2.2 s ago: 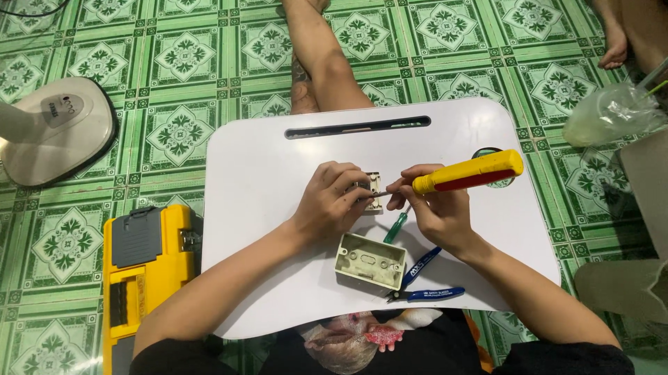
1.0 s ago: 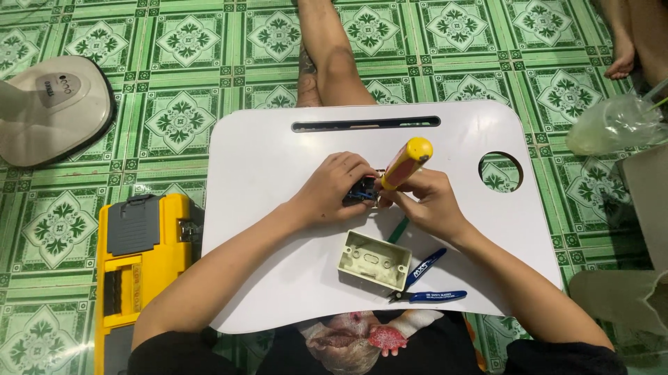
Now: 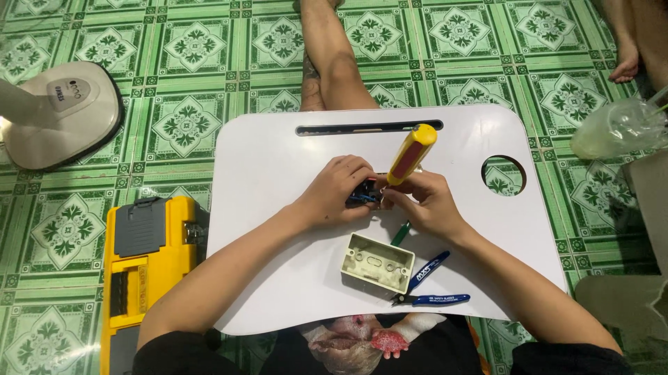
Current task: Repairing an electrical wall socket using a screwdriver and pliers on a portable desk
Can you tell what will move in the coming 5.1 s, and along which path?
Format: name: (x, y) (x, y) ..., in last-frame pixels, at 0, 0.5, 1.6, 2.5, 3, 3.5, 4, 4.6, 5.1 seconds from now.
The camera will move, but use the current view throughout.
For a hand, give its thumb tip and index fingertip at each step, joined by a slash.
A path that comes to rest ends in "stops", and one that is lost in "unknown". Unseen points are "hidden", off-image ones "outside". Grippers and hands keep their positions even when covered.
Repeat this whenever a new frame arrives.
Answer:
yellow and red screwdriver: (405, 164) (401, 174) (411, 167) (411, 167) (415, 166) (413, 170) (420, 167) (419, 157) (410, 173)

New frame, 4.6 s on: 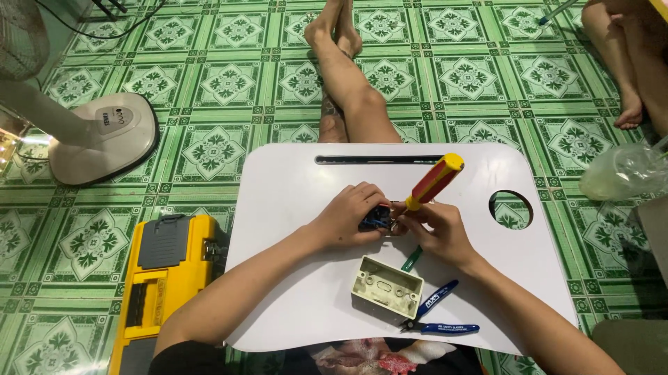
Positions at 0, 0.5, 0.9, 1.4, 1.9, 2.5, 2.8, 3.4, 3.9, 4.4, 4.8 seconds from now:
yellow and red screwdriver: (428, 187) (418, 201) (407, 191) (412, 204) (413, 209) (420, 192) (422, 188) (431, 184) (427, 162) (407, 187) (404, 189)
right hand: (399, 217)/(394, 211) (397, 221)/(394, 217) (394, 219)/(393, 217) (394, 224)/(393, 222) (387, 227)/(387, 218) (394, 219)/(392, 219) (396, 218)/(393, 212) (397, 217)/(396, 208) (443, 196)/(443, 191) (432, 207)/(429, 202) (428, 209)/(428, 201)

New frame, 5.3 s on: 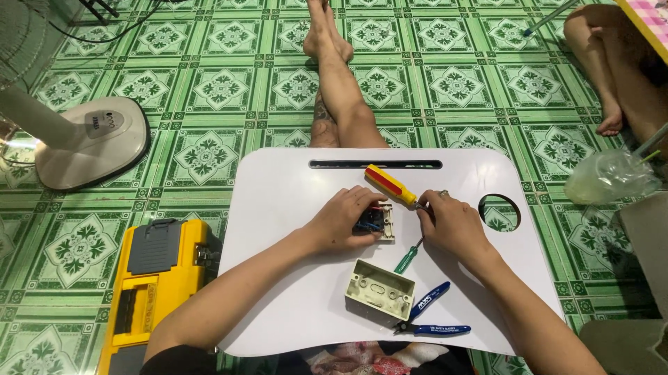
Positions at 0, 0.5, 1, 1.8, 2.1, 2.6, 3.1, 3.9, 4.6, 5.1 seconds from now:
left hand: (377, 237)/(385, 200) (377, 213)/(374, 208) (376, 206)/(370, 210) (377, 210)/(368, 212) (379, 211)/(373, 211) (380, 213)/(376, 214) stops
right hand: (421, 212)/(421, 205) (420, 213)/(423, 201) (377, 244)/(380, 210) (384, 231)/(388, 207) (381, 241)/(385, 205) (388, 221)/(384, 216) (388, 219)/(386, 218) (394, 219)/(390, 217) (394, 218)/(393, 220) (390, 237)/(391, 202)

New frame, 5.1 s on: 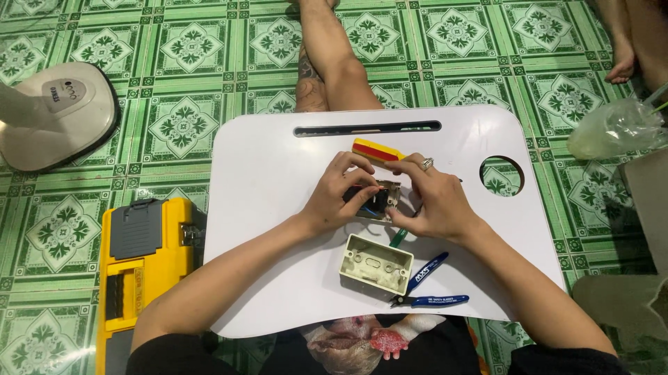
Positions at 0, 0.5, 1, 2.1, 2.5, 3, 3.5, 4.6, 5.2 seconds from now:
small green screwdriver: (401, 234) (401, 234) (401, 234) (401, 234) (401, 234) (401, 234) (401, 234) (419, 210) (431, 182)
wall socket with wires: (376, 200) (375, 194) (375, 193) (377, 191) (376, 192) (377, 192) (376, 193) (366, 180) (372, 202)
left hand: (378, 187)/(374, 186) (378, 194)/(367, 193) (373, 195)/(357, 198) (378, 196)/(364, 200) (381, 201)/(374, 194) (381, 197)/(373, 197) (381, 200)/(374, 202) (363, 186)/(366, 165) (370, 215)/(376, 191)
right hand: (387, 209)/(387, 171) (380, 213)/(387, 169) (379, 213)/(384, 170) (377, 205)/(385, 170) (378, 206)/(385, 172) (378, 206)/(383, 170) (379, 206)/(382, 176) (412, 218)/(404, 205) (448, 182)/(458, 169)

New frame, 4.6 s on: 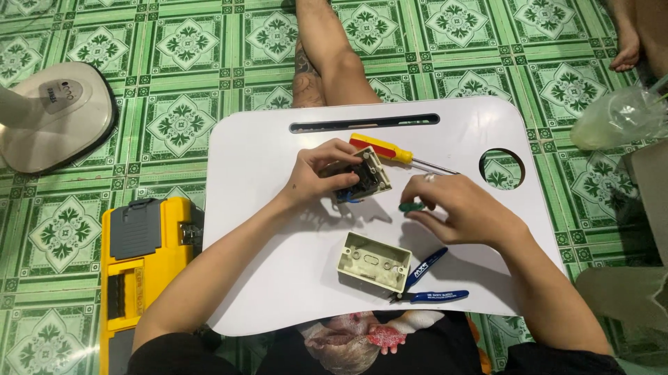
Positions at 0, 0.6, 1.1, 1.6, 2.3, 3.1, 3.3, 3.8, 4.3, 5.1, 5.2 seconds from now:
small green screwdriver: (414, 206) (426, 177) (419, 181) (422, 176) (425, 171) (421, 178) stops
wall socket with wires: (362, 176) (369, 198) (369, 201) (371, 200) (371, 187) (364, 185) stops
left hand: (360, 182)/(362, 161) (367, 211)/(373, 187) (367, 212)/(373, 188) (372, 212)/(377, 188) (377, 205)/(377, 181) (376, 202)/(376, 180) (375, 202)/(375, 181) (377, 203)/(377, 183) (377, 198)/(375, 174) (378, 202)/(380, 180) (378, 202)/(379, 180)
right hand: (410, 214)/(401, 201) (444, 176)/(455, 163) (438, 181)/(447, 168) (439, 177)/(443, 161) (442, 166)/(435, 148) (437, 175)/(426, 153) (434, 171)/(420, 153) (433, 173)/(429, 149) (430, 177)/(431, 146) (431, 179)/(435, 140) (430, 178)/(435, 140)

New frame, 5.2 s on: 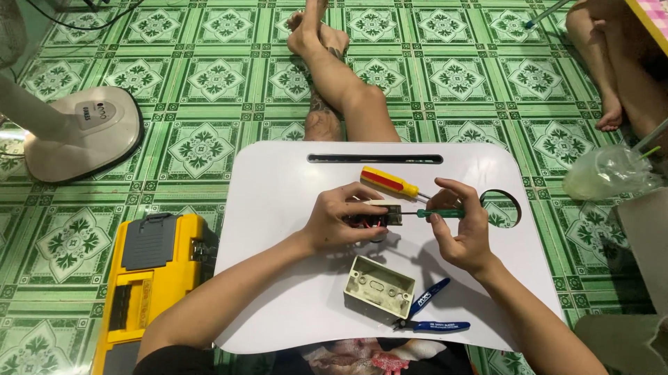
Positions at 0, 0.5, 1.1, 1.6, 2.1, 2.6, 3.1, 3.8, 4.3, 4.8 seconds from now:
right hand: (434, 211)/(439, 178) (434, 213)/(437, 182) (430, 209)/(435, 183) (426, 209)/(425, 192) (426, 209)/(424, 195) (426, 209)/(428, 184) (424, 208)/(424, 192) (423, 206)/(422, 194) (422, 208)/(421, 196) (424, 206)/(420, 200)

